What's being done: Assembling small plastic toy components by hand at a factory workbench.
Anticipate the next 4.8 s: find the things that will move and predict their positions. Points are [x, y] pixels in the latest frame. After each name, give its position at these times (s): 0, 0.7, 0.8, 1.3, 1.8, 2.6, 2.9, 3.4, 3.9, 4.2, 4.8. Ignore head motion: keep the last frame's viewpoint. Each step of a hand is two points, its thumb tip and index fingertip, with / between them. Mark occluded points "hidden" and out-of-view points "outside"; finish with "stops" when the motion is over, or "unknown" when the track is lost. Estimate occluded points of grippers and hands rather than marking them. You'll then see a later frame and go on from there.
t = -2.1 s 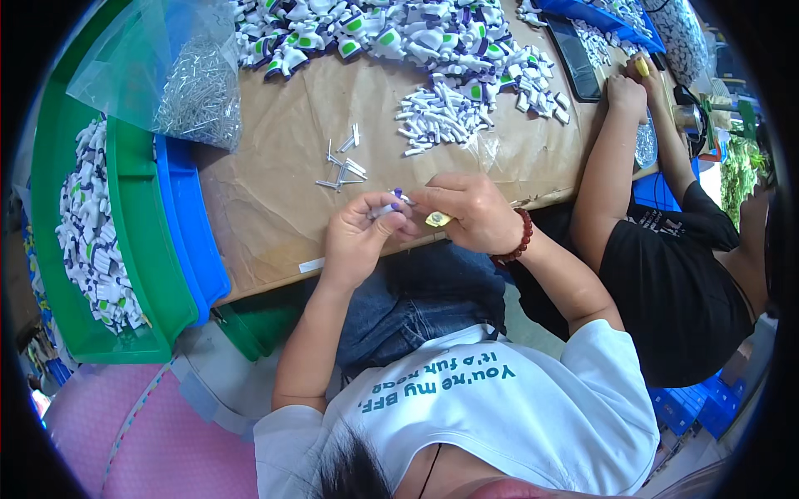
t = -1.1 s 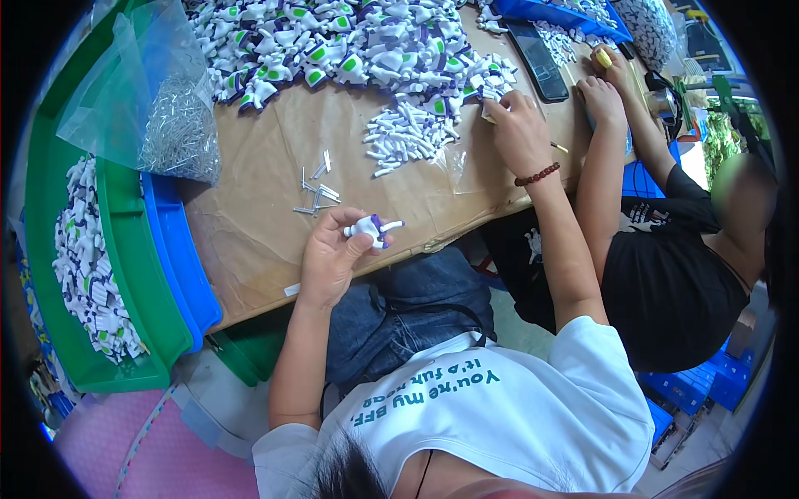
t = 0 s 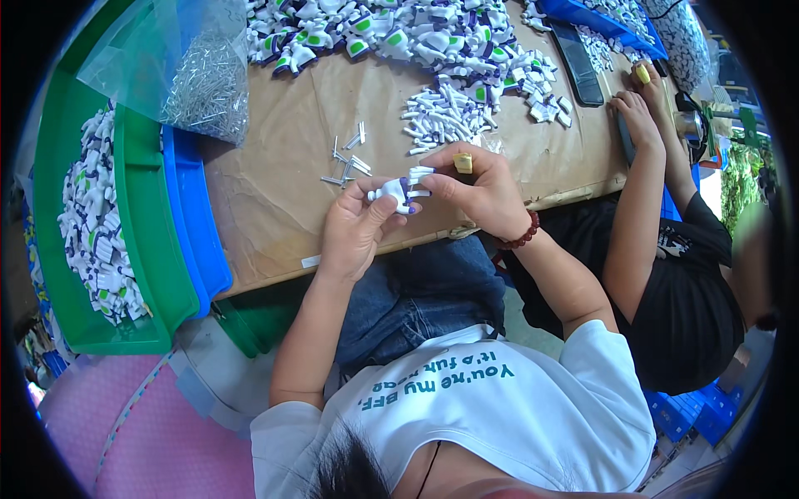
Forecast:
yellow-tipped hand tool: [463, 163] [458, 172] [455, 170] [458, 179] [449, 169] [432, 179] [416, 159] [390, 217] [386, 216] [386, 203] [430, 154]
white and purple toy body: [392, 195] [394, 197] [397, 198] [408, 209] [402, 203] [407, 207] [361, 189] [370, 201] [374, 209] [377, 193] hidden
small white ridged toy plate: [421, 173] [419, 193] [420, 194] [427, 199] [422, 194] hidden hidden hidden hidden hidden hidden
left hand: [389, 196]/[392, 185] [394, 196]/[395, 187] [398, 199]/[396, 189] [418, 216]/[410, 203] [408, 205]/[402, 194] [407, 207]/[406, 197] [357, 182]/[380, 187] [357, 180]/[380, 217] [363, 192]/[387, 217] [364, 184]/[390, 201] [267, 127]/[274, 102]
right hand: [427, 186]/[427, 169] [430, 195]/[428, 187] [432, 195]/[428, 187] [440, 198]/[435, 190] [427, 190]/[423, 183] [412, 200]/[408, 190] [410, 182]/[393, 140] [390, 230]/[364, 174] [388, 227]/[361, 190] [386, 216]/[362, 180] [417, 172]/[401, 159]

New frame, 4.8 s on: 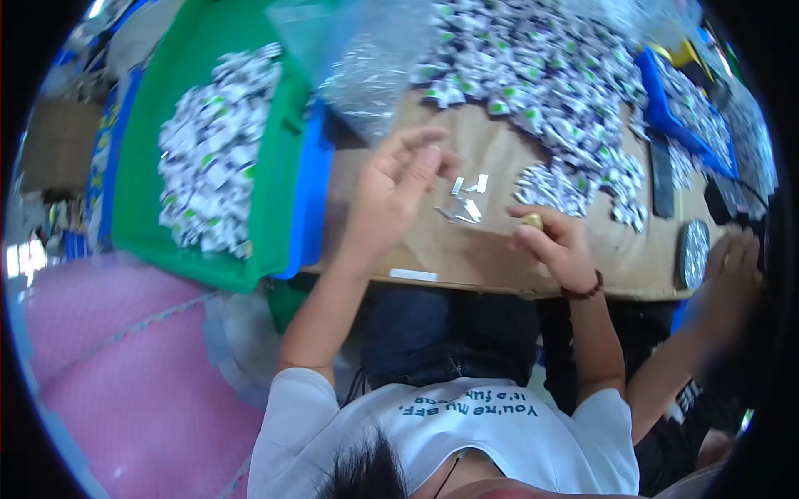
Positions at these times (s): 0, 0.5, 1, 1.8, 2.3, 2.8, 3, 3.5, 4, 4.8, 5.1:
yellow-tipped hand tool: [533, 222] [528, 233] [486, 173] [528, 231] [538, 237] [587, 213] [588, 222] [544, 247] [539, 254] [632, 231] [647, 227]
white and purple toy body: hidden [497, 88] [426, 131] [479, 225] [488, 234] [507, 249] [507, 245] [509, 244] [508, 242] [507, 248] [506, 252]
small white plastic peg: hidden hidden hidden hidden hidden hidden [574, 229] [526, 243] [525, 244] [527, 255] [526, 257]
left hand: [434, 152]/[440, 132] [501, 119]/[512, 96] [427, 130]/[431, 102] [476, 230]/[478, 212] [488, 237]/[491, 220] [509, 251]/[515, 240] [507, 246]/[510, 238] [509, 244]/[511, 238] [507, 239]/[511, 236] [508, 249]/[510, 242] [505, 252]/[508, 243]
right hand: [519, 233]/[508, 217] [518, 244]/[515, 227] [489, 199]/[485, 189] [507, 237]/[507, 229] [508, 245]/[513, 235] [581, 218]/[585, 206] [575, 224]/[577, 214] [534, 251]/[533, 243] [538, 259]/[534, 245] [625, 229]/[626, 221] [635, 227]/[639, 226]

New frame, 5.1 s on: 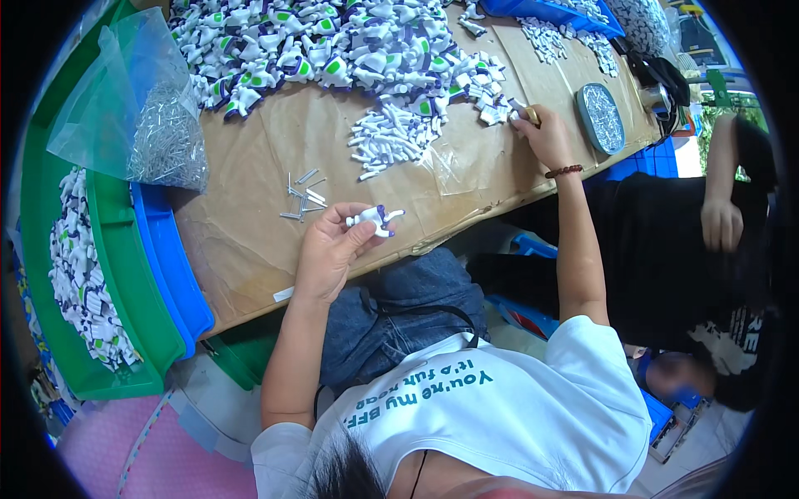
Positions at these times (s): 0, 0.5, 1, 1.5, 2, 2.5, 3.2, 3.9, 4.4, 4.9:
yellow-tipped hand tool: [532, 115] [449, 165] [419, 171] [417, 187] [422, 197] [406, 197] [373, 242] [377, 242] [391, 194] [403, 196]
white and purple toy body: [371, 221] [359, 208] [361, 207] [369, 216] [380, 225] [380, 223] [352, 231] [366, 233] hidden hidden
small white ridged toy plate: [516, 112] [412, 172] [382, 187] [390, 208] [397, 216] hidden hidden hidden hidden hidden
left hand: [369, 222]/[370, 210] [353, 208]/[360, 198] [355, 208]/[362, 197] [369, 216]/[369, 206] [386, 230]/[378, 220] [387, 227]/[386, 218] [339, 214]/[373, 229] [354, 229]/[373, 232] [103, 251]/[143, 183] [256, 106]/[249, 84]
right hand: [518, 121]/[523, 119] [421, 173]/[410, 161] [389, 192]/[388, 181] [400, 206]/[394, 199] [404, 212]/[401, 208] [399, 207]/[380, 191] [377, 251]/[348, 207] [378, 253]/[356, 226] [386, 212]/[369, 194] [399, 211]/[386, 194]

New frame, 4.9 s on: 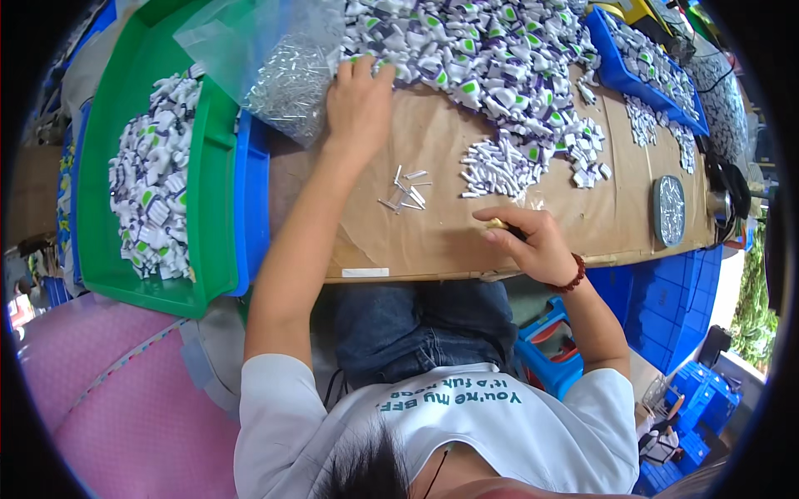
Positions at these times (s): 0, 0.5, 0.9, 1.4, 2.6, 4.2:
yellow-tipped hand tool: [497, 225] [411, 176] [413, 179] [466, 201] [498, 200] [506, 225]
white and purple toy body: hidden [367, 108] [390, 215] [419, 206] [460, 239] [457, 226]
left hand: [387, 93]/[388, 70] [378, 111]/[368, 103] [382, 219]/[382, 204] [408, 209]/[414, 194] [461, 240]/[467, 227] [453, 223]/[458, 219]
right hand: [490, 236]/[483, 218] [431, 184]/[428, 174] [431, 190]/[431, 181] [454, 225]/[454, 215] [501, 210]/[497, 195] [483, 238]/[480, 228]

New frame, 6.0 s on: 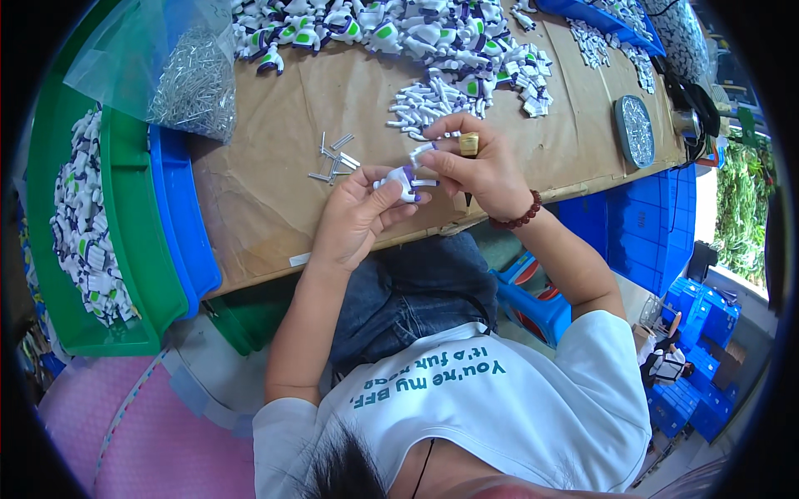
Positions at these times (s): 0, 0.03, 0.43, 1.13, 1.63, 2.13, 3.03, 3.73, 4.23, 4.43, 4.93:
yellow-tipped hand tool: [468, 145] [465, 145] [465, 149] [463, 158] [452, 166] [422, 203] [405, 200] [401, 146] [391, 144] [387, 144] [378, 142]
white and purple toy body: [398, 183] [398, 184] [397, 183] [402, 184] [417, 193] [390, 181] [392, 194] hidden hidden hidden hidden
white and purple toy body: [270, 60] [270, 60] [270, 60] [270, 60] [270, 60] [270, 60] [270, 60] [270, 60] [282, 81] [286, 88] [267, 170]
small white ridged toy plate: [422, 153] [420, 155] [421, 161] [422, 177] hidden hidden hidden hidden hidden hidden hidden
left hand: [395, 180]/[400, 173] [395, 180]/[400, 174] [393, 179]/[399, 174] [399, 182]/[398, 174] [421, 193]/[416, 188] [375, 162]/[405, 186] [383, 178]/[413, 199] [258, 90]/[255, 58] [288, 96]/[288, 72] [284, 111]/[287, 82] [258, 161]/[256, 147]
right hand: [428, 159]/[426, 142] [425, 160]/[423, 143] [424, 166]/[425, 158] [430, 178]/[432, 170] [433, 180]/[425, 170] [428, 215]/[400, 161] [411, 212]/[389, 173] [401, 158]/[383, 140] [353, 151]/[345, 144] [355, 153]/[346, 147] [364, 153]/[361, 141]

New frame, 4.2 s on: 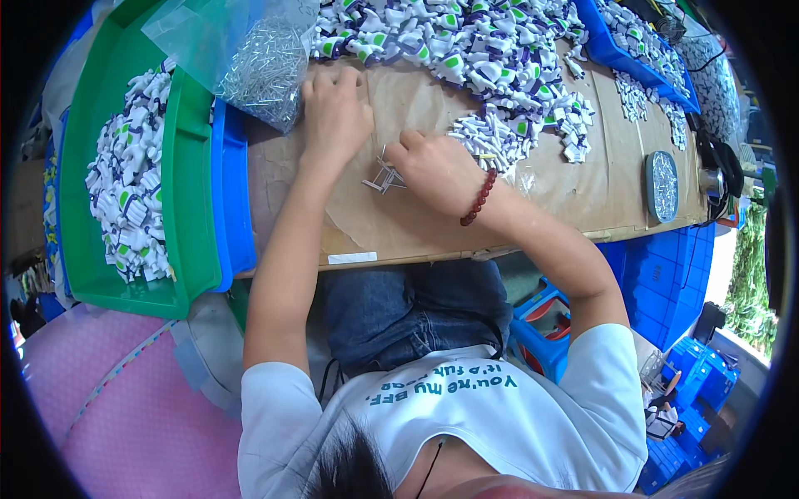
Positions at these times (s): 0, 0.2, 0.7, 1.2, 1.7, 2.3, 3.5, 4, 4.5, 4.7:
yellow-tipped hand tool: [446, 168] [442, 166] [433, 164] [466, 190] [469, 194] [527, 162] [498, 195] [498, 197] [489, 223] [484, 239]
white and purple toy body: [353, 88] [355, 95] [330, 168] [408, 191] [420, 202] [454, 219] [453, 205] stops
thin metal pin: hidden hidden [400, 161] [428, 198] hidden hidden hidden hidden hidden hidden
left hand: [352, 102]/[356, 80] [348, 116]/[355, 90] [322, 158]/[321, 145] [395, 195]/[400, 178] [419, 208]/[415, 187] [454, 220]/[457, 208] [448, 206]/[451, 198] stops
right hand: [407, 166]/[400, 159] [409, 169]/[401, 162] [420, 171]/[418, 159] [442, 207]/[440, 196] [446, 209]/[444, 192] [527, 168]/[525, 156] [481, 207]/[476, 199] [481, 207]/[476, 199] [489, 225]/[481, 209] [487, 235]/[482, 216]

